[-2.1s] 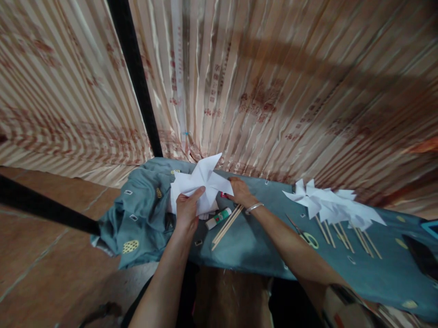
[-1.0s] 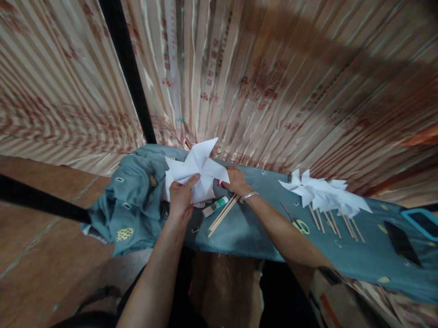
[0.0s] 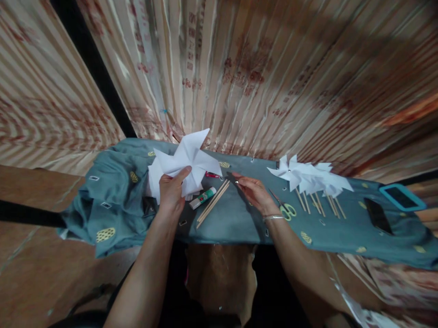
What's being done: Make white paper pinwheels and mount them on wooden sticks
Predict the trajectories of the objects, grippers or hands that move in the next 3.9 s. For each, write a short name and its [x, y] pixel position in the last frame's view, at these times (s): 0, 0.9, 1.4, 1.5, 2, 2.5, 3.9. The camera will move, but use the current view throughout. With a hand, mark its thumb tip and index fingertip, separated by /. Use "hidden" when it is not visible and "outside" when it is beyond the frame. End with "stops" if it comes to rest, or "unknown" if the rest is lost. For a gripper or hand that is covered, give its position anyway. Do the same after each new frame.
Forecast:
white paper pinwheel: [190, 167] [242, 175] [245, 177] [245, 177] [247, 181] [256, 187] [256, 189]
small metal thumbtack: [237, 182] [254, 201] [258, 200] [259, 199] [263, 197] [259, 192] [259, 194]
left hand: [194, 166]/[187, 163] [246, 175]/[238, 173] [248, 178]/[242, 178] [248, 179]/[242, 178] [247, 183]/[244, 182] [257, 191]/[255, 187] [259, 193]/[256, 190]
right hand: [237, 181]/[234, 185] [257, 204]/[254, 202] [252, 206]/[246, 206] [253, 207]/[246, 206] [265, 203]/[261, 204] [262, 196]/[258, 196] [262, 196]/[260, 197]

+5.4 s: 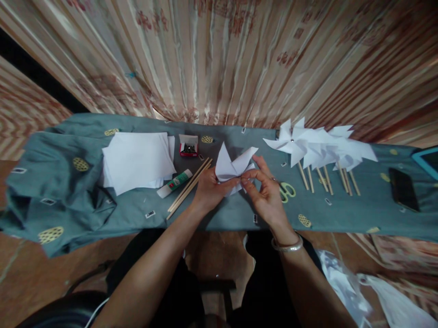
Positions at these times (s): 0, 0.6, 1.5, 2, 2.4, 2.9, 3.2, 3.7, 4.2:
white paper pinwheel: [235, 170] [234, 170] [237, 172] [241, 175] [239, 177] stops
right hand: [242, 179]/[241, 181] [242, 179]/[244, 177] [242, 180]/[254, 161] [243, 183]/[245, 181] [242, 182]/[243, 177] [242, 184]/[243, 178] [242, 183]/[242, 179] stops

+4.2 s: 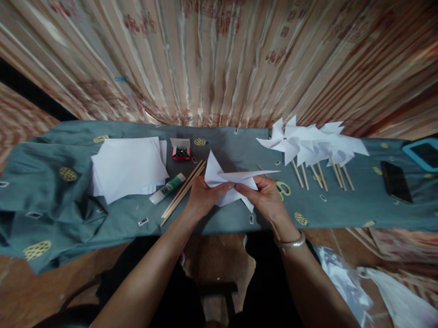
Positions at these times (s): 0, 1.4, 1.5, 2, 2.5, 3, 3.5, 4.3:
white paper pinwheel: [233, 182] [230, 183] [229, 183] [228, 186] [235, 183] [239, 190] [239, 203] [228, 221]
left hand: [234, 185]/[229, 182] [231, 186]/[228, 182] [231, 186]/[229, 182] [233, 190]/[231, 186] [228, 191]/[224, 175] [193, 177]/[194, 176] [173, 178]/[177, 174] [198, 181]/[200, 179]
right hand: [234, 186]/[234, 184] [232, 186]/[232, 183] [232, 187]/[231, 183] [232, 191]/[231, 187] [239, 186]/[238, 183] [245, 193]/[245, 188] [247, 206]/[244, 201] [235, 223]/[232, 218]

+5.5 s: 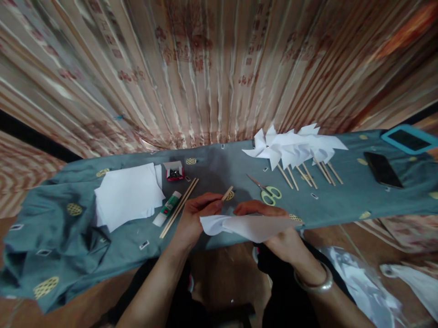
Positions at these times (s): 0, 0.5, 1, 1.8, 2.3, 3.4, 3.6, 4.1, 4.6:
white paper pinwheel: [241, 225] [240, 225] [239, 230] [253, 204] [247, 218] [241, 220] [242, 218] [247, 217] [248, 218]
wooden stick: [215, 210] [218, 211] [212, 213] [203, 209] [206, 201] [219, 207] [222, 206] [225, 210] [226, 210]
left hand: [223, 203]/[223, 198] [228, 202]/[226, 196] [221, 196]/[219, 192] [205, 178]/[204, 176] [214, 186]/[213, 180] [231, 199]/[228, 196] [232, 201]/[231, 199] [234, 206]/[235, 207] [235, 205]/[236, 206]
right hand: [247, 222]/[238, 218] [246, 221]/[238, 216] [240, 228]/[234, 224] [257, 204]/[257, 199] [250, 219]/[246, 213] [246, 214]/[239, 210] [246, 214]/[240, 207] stops

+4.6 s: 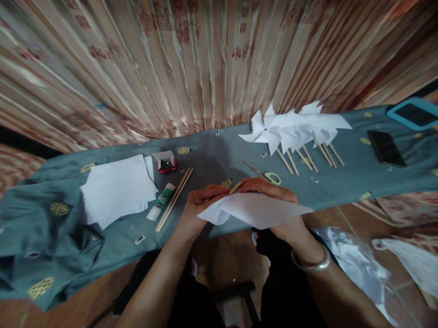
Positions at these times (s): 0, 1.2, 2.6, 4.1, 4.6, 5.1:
white paper pinwheel: [245, 209] [251, 208] [243, 208] [240, 218] [239, 221] [238, 223]
wooden stick: [221, 201] [224, 203] [220, 213] [216, 219] [212, 219] [212, 221]
left hand: [231, 196]/[232, 197] [233, 198]/[234, 197] [232, 210]/[234, 212] [215, 222]/[223, 229] [211, 225]/[224, 225] [214, 221]/[224, 221]
right hand: [246, 203]/[239, 196] [247, 205]/[242, 197] [245, 207]/[237, 191] [247, 212]/[233, 201] [240, 215]/[233, 209] [238, 217]/[231, 211]

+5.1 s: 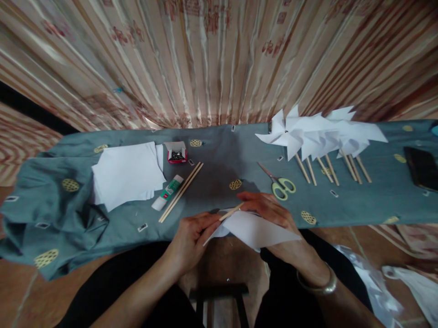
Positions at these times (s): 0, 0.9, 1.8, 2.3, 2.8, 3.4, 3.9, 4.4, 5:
white paper pinwheel: [246, 228] [250, 235] [249, 236] [253, 249] [256, 250] [243, 238] [224, 233] [216, 228] [216, 227]
wooden stick: [219, 220] [223, 229] [222, 234] [222, 237] [224, 239] [217, 267] [211, 288] [211, 279] [211, 281]
left hand: [221, 221]/[231, 222] [220, 239]/[234, 244] [222, 237]/[224, 258] [222, 238]/[231, 243] [223, 240]/[233, 246] [227, 254]/[224, 272] [224, 257]/[223, 267] [220, 253]/[222, 253] [219, 253]/[223, 253]
right hand: [248, 221]/[241, 213] [250, 233]/[246, 224] [254, 232]/[246, 227] [258, 246]/[247, 229] [257, 242]/[250, 232] [251, 233]/[242, 232] [230, 225]/[222, 222] [225, 221]/[219, 217] [224, 221]/[219, 218]

